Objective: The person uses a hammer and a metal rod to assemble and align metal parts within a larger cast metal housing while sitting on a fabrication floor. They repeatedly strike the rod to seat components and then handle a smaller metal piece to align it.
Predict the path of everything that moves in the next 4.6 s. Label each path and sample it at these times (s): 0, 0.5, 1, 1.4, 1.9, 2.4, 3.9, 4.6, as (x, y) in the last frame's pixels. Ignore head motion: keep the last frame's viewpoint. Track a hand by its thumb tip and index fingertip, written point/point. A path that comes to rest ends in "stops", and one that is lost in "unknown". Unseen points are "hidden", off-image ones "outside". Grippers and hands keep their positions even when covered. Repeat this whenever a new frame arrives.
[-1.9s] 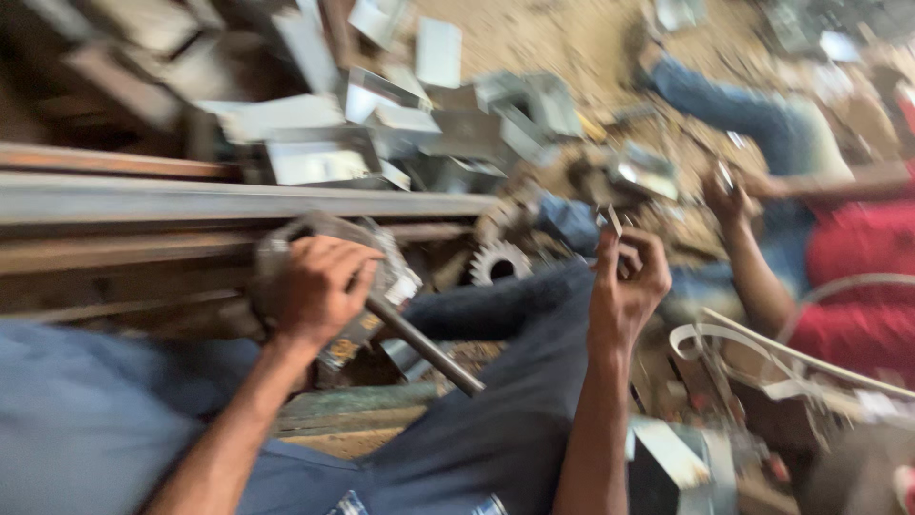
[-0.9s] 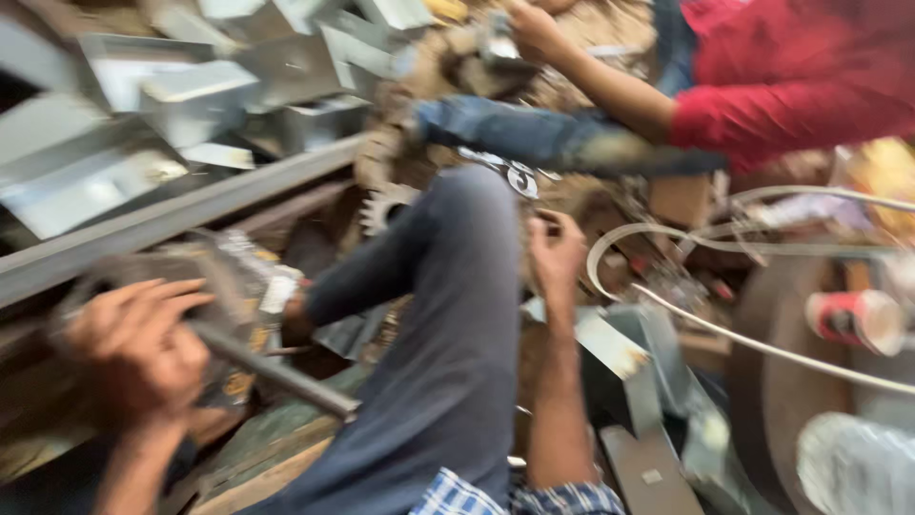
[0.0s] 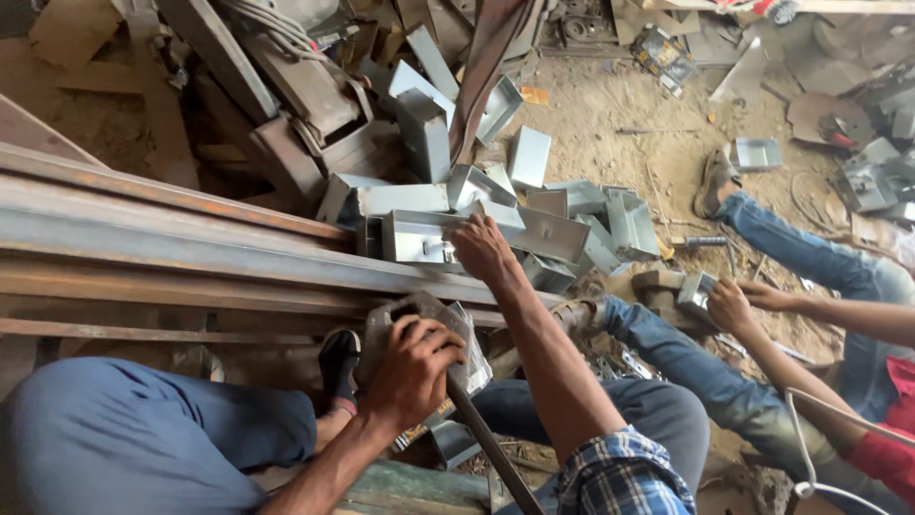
small metal screw: hidden hidden hidden (484, 263) (442, 293) (439, 307) hidden hidden
left hand: (445, 362)/(458, 361) (444, 358)/(455, 358) (447, 359)/(459, 358) (415, 316)/(424, 303) (411, 309)/(413, 292) (432, 325)/(431, 306) (453, 373)/(418, 350) (434, 342)/(408, 333)
right hand: (462, 249)/(446, 238) (462, 255)/(450, 241) (456, 230)/(451, 226) (471, 271)/(472, 239) (452, 297)/(448, 283) (436, 319)/(438, 288) (454, 368)/(450, 305) (451, 374)/(450, 307)

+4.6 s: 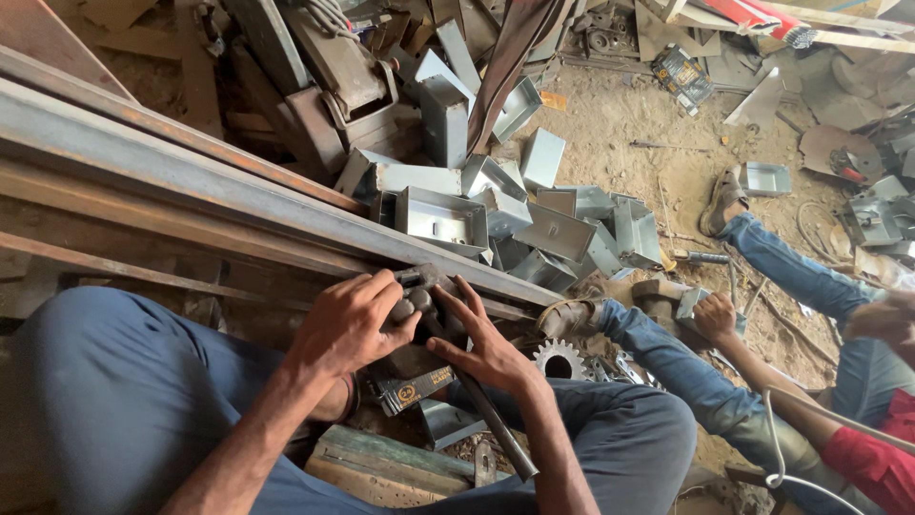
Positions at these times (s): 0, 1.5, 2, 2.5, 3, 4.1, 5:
steel hammer with dark metal handle: (470, 383) (470, 383) (470, 383) (470, 383) (470, 383) (458, 371) (530, 295)
steel chisel rod with mushroomed head: (409, 276) (459, 254) (477, 255) (472, 256) (460, 258) (436, 261) (424, 260)
left hand: (417, 314)/(394, 304) (403, 283)/(398, 276) (406, 288)/(401, 278) (404, 288)/(399, 280) (402, 284)/(396, 278) (431, 277)/(425, 253) (419, 277)/(414, 256)
right hand: (431, 347)/(437, 286) (450, 267)/(456, 244) (478, 262)/(480, 243) (466, 264)/(470, 244) (457, 265)/(462, 247) (454, 370)/(460, 331) (538, 328)/(562, 273)

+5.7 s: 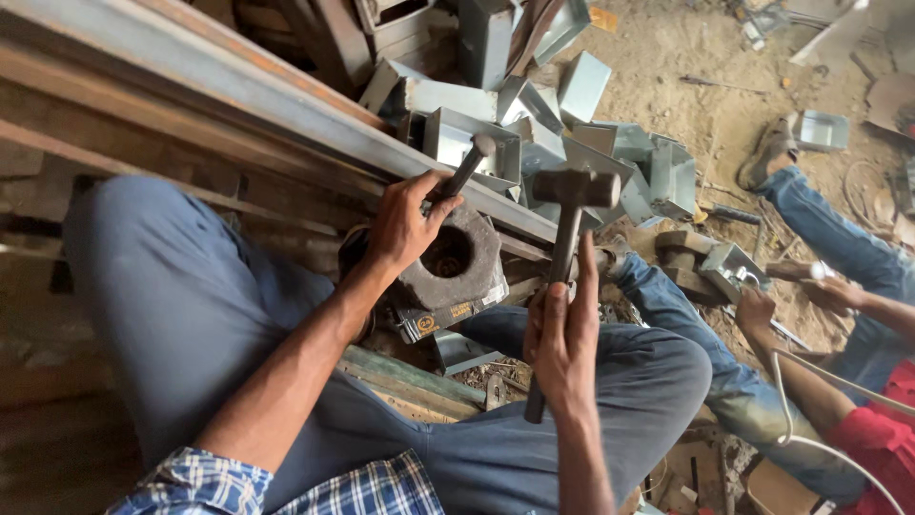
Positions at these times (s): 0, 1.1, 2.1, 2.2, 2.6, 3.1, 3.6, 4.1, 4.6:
steel hammer with dark metal handle: (562, 265) (473, 295) (466, 293) (466, 291) (468, 292) (467, 293) (464, 297) (466, 306) (545, 316)
steel chisel rod with mushroomed head: (460, 175) (422, 159) (449, 159) (448, 156) (451, 156) (455, 168) (460, 178) (473, 209) (469, 213)
left hand: (461, 198)/(453, 182) (442, 171)/(437, 170) (469, 175)/(453, 165) (467, 175)/(454, 163) (470, 175)/(455, 164) (473, 189)/(461, 176) (473, 198)/(461, 177) (478, 219)/(479, 194) (473, 221)/(472, 201)
right hand: (554, 285)/(568, 242) (468, 333)/(477, 277) (461, 334)/(473, 275) (461, 333)/(472, 275) (461, 332)/(471, 274) (461, 331)/(473, 272) (457, 332)/(468, 275) (455, 342)/(467, 283) (532, 341)/(564, 293)

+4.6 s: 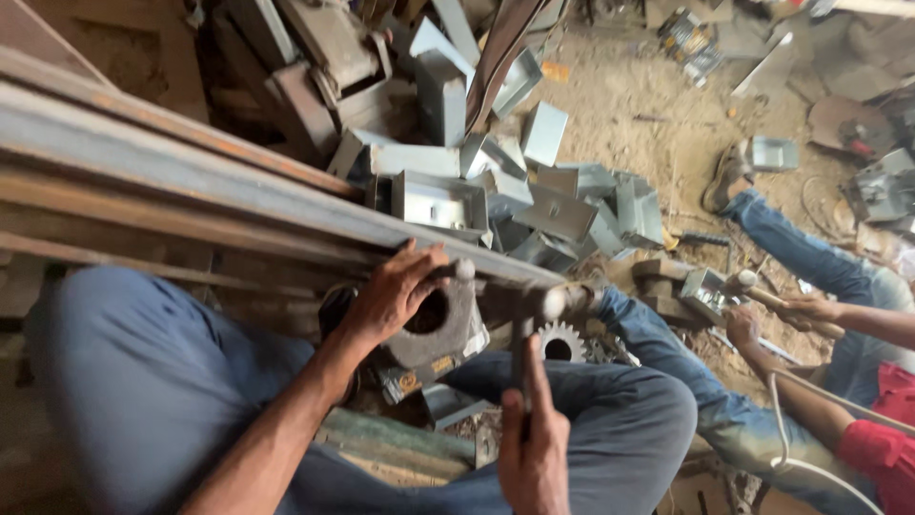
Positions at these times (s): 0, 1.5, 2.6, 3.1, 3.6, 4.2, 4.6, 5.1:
steel hammer with dark metal handle: (523, 365) (520, 330) (492, 308) (515, 349) (515, 358) (521, 356) (521, 361) (513, 363)
steel chisel rod with mushroomed head: (440, 273) (428, 261) (425, 267) (400, 240) (414, 241) (423, 241) (445, 262) (449, 272)
left hand: (446, 280)/(442, 261) (442, 267)/(437, 248) (440, 273)/(437, 255) (417, 245)/(418, 240) (433, 251)/(419, 243) (440, 255)/(432, 244) (450, 273)/(446, 253) (451, 281)/(450, 261)
right hand: (515, 391)/(538, 339) (505, 349)/(535, 296) (485, 343)/(497, 282) (499, 366)/(533, 319) (502, 374)/(529, 330) (508, 376)/(536, 332) (509, 381)/(537, 336) (500, 384)/(527, 338)

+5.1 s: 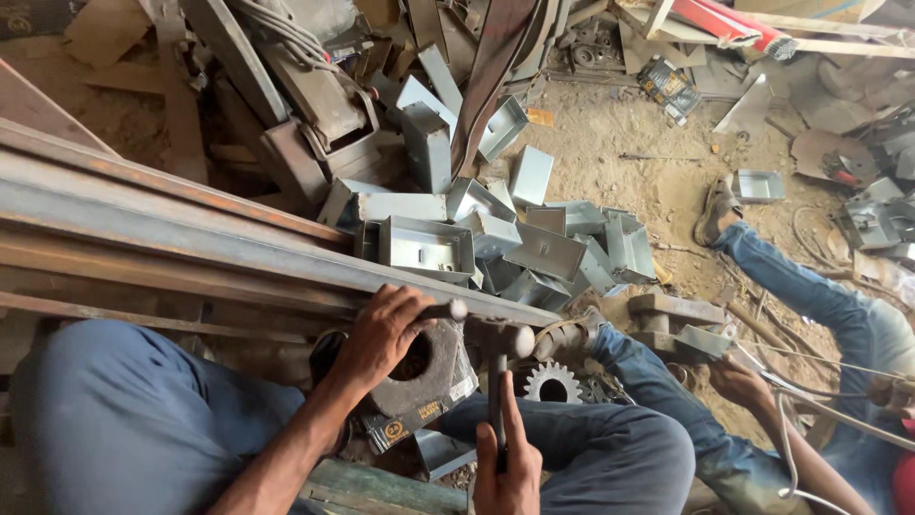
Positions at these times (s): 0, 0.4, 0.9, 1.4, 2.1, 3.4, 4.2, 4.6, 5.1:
steel hammer with dark metal handle: (497, 401) (507, 362) (544, 333) (541, 341) (458, 365) (475, 343) (514, 332) (490, 332) (459, 332)
steel chisel rod with mushroomed head: (432, 312) (419, 295) (419, 294) (421, 304) (396, 306) (391, 311) (399, 306) (389, 303) (391, 302)
left hand: (434, 321)/(432, 301) (425, 308)/(424, 291) (422, 306)/(421, 290) (428, 312)/(422, 294) (418, 306)/(407, 295) (407, 311)/(396, 298) (412, 312)/(402, 297) (403, 304)/(394, 290) (405, 303)/(395, 292)
right hand: (486, 423)/(510, 374) (501, 390)/(525, 333) (530, 364)/(556, 304) (518, 366)/(547, 307) (462, 359)/(467, 316) (464, 373)/(472, 308) (486, 355)/(493, 328) (482, 352)/(492, 352) (453, 362)/(465, 357)

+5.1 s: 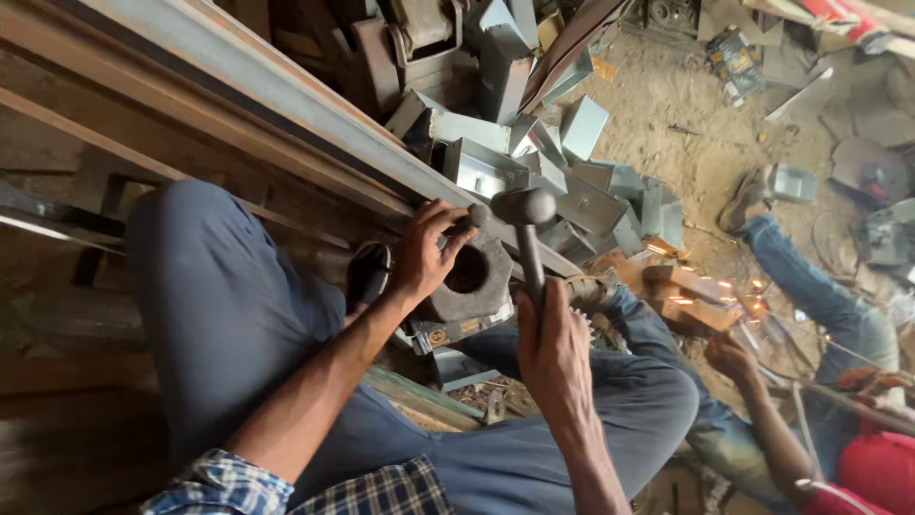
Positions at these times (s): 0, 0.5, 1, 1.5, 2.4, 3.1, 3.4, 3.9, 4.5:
steel hammer with dark metal handle: (533, 272) (512, 283) (552, 287) (743, 346) (507, 300) (496, 326) stops
steel chisel rod with mushroomed head: (460, 223) (462, 228) (464, 231) (465, 230) (461, 227) (444, 219) (456, 269) (441, 239) (459, 226)
left hand: (474, 228)/(466, 215) (477, 233)/(468, 218) (481, 237)/(471, 219) (480, 236)/(471, 218) (478, 232)/(471, 218) (429, 177)/(422, 223) (485, 252)/(456, 284) (472, 216)/(465, 214) (465, 235)/(459, 219)
right hand: (520, 298)/(530, 297) (503, 308)/(518, 298) (534, 295)/(547, 287) (655, 325)/(634, 325) (496, 314)/(489, 324) (500, 324)/(482, 347) (505, 320)/(481, 336) (511, 317)/(487, 343) (504, 320)/(484, 345)

